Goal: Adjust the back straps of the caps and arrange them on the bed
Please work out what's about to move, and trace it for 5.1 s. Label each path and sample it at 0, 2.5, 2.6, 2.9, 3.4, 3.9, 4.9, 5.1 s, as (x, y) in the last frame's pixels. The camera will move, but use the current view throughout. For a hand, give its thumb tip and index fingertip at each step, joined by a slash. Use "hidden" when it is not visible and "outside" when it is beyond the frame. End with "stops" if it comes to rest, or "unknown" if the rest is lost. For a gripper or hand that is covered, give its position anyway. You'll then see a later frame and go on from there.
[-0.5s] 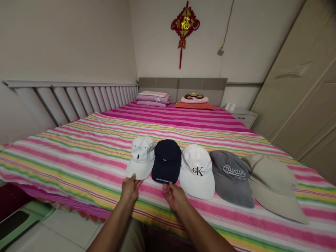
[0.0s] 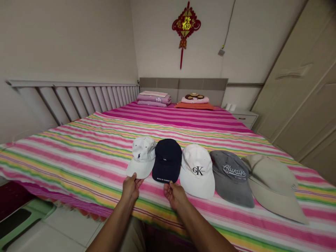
beige cap: (273, 185) (276, 182) (277, 183) (282, 186) (284, 188) stops
left hand: (136, 173)/(136, 170) (164, 183)/(163, 183) (164, 183)/(163, 183) (164, 184)/(163, 183) (164, 185)/(163, 183) (161, 180)/(162, 179) stops
right hand: (170, 178)/(167, 180) (284, 210)/(291, 208) (283, 210)/(290, 208) (285, 212)/(294, 212) (258, 208)/(258, 208) (242, 196)/(242, 194) (256, 212)/(255, 210) (239, 199)/(241, 199)

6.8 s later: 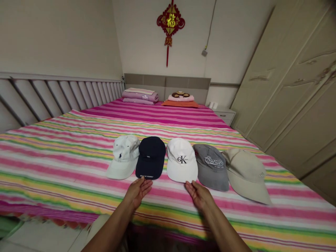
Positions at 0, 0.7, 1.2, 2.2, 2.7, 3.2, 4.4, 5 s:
left hand: (145, 177)/(145, 179) (147, 175)/(144, 176) (149, 176)/(146, 178) (122, 175)/(120, 175) (124, 177)/(124, 175) (137, 184)/(137, 184) (148, 181)/(145, 183) (147, 182)/(145, 183)
right hand: (190, 181)/(194, 181) (187, 188)/(190, 189) (186, 188)/(189, 190) (187, 189)/(188, 190) (186, 188)/(188, 190) (174, 188)/(176, 186) (184, 185)/(186, 180) (183, 185)/(185, 181)

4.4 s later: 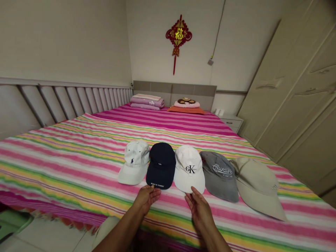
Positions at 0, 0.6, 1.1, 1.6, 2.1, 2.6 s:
left hand: (155, 186)/(153, 187) (155, 186)/(153, 187) (138, 181)/(138, 184) (136, 183)/(137, 185) (153, 183)/(152, 182) (153, 187)/(151, 182)
right hand: (192, 192)/(193, 188) (191, 192)/(192, 188) (227, 198)/(228, 196) (230, 203)/(230, 199) (263, 205)/(265, 204) (268, 210)/(268, 207)

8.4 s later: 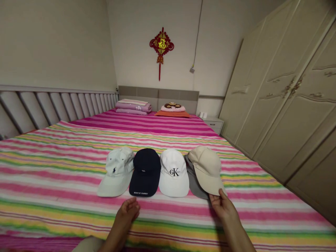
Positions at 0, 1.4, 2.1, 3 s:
beige cap: (206, 169) (185, 237) outside (168, 251)
left hand: (140, 203)/(137, 201) (172, 203)/(173, 197) (180, 229)/(175, 221) (162, 202)/(161, 207)
right hand: (218, 190)/(217, 182) (215, 226)/(218, 239) (189, 220)/(196, 230) (191, 213)/(182, 218)

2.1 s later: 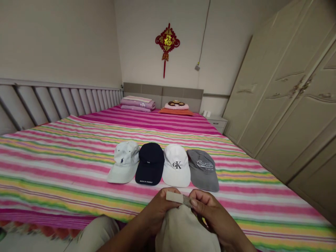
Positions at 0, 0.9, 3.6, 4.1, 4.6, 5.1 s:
off-white cap with polo logo: (124, 162) (124, 162) (171, 164) (173, 178) (175, 197) (185, 212)
beige cap: (186, 225) (171, 222) (107, 172) (113, 174) stops
left hand: (182, 206)/(179, 201) (168, 184)/(166, 189) (106, 155)/(109, 161) (134, 179)/(141, 179) (158, 186)/(162, 180) (157, 184)/(176, 183)
right hand: (191, 198)/(196, 207) (192, 195)/(184, 199) (184, 182)/(186, 178) unknown

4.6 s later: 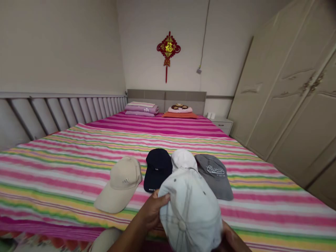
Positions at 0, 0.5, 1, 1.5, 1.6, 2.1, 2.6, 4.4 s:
off-white cap with polo logo: (190, 210) (204, 228) (221, 240) (210, 242) (209, 245) (202, 249) (205, 251) (119, 181)
left hand: (170, 197)/(175, 190) (171, 195)/(190, 194) (190, 222)/(205, 210) (203, 209)/(204, 213) (205, 210)/(207, 216) (205, 218)/(205, 221) (203, 223)/(204, 217) (113, 150)/(113, 154)
right hand: (230, 225)/(207, 211) (226, 217)/(221, 204) (229, 209)/(231, 214) (226, 204)/(223, 197) (222, 211)/(218, 203) (204, 217)/(197, 206) (209, 219)/(200, 209) unknown

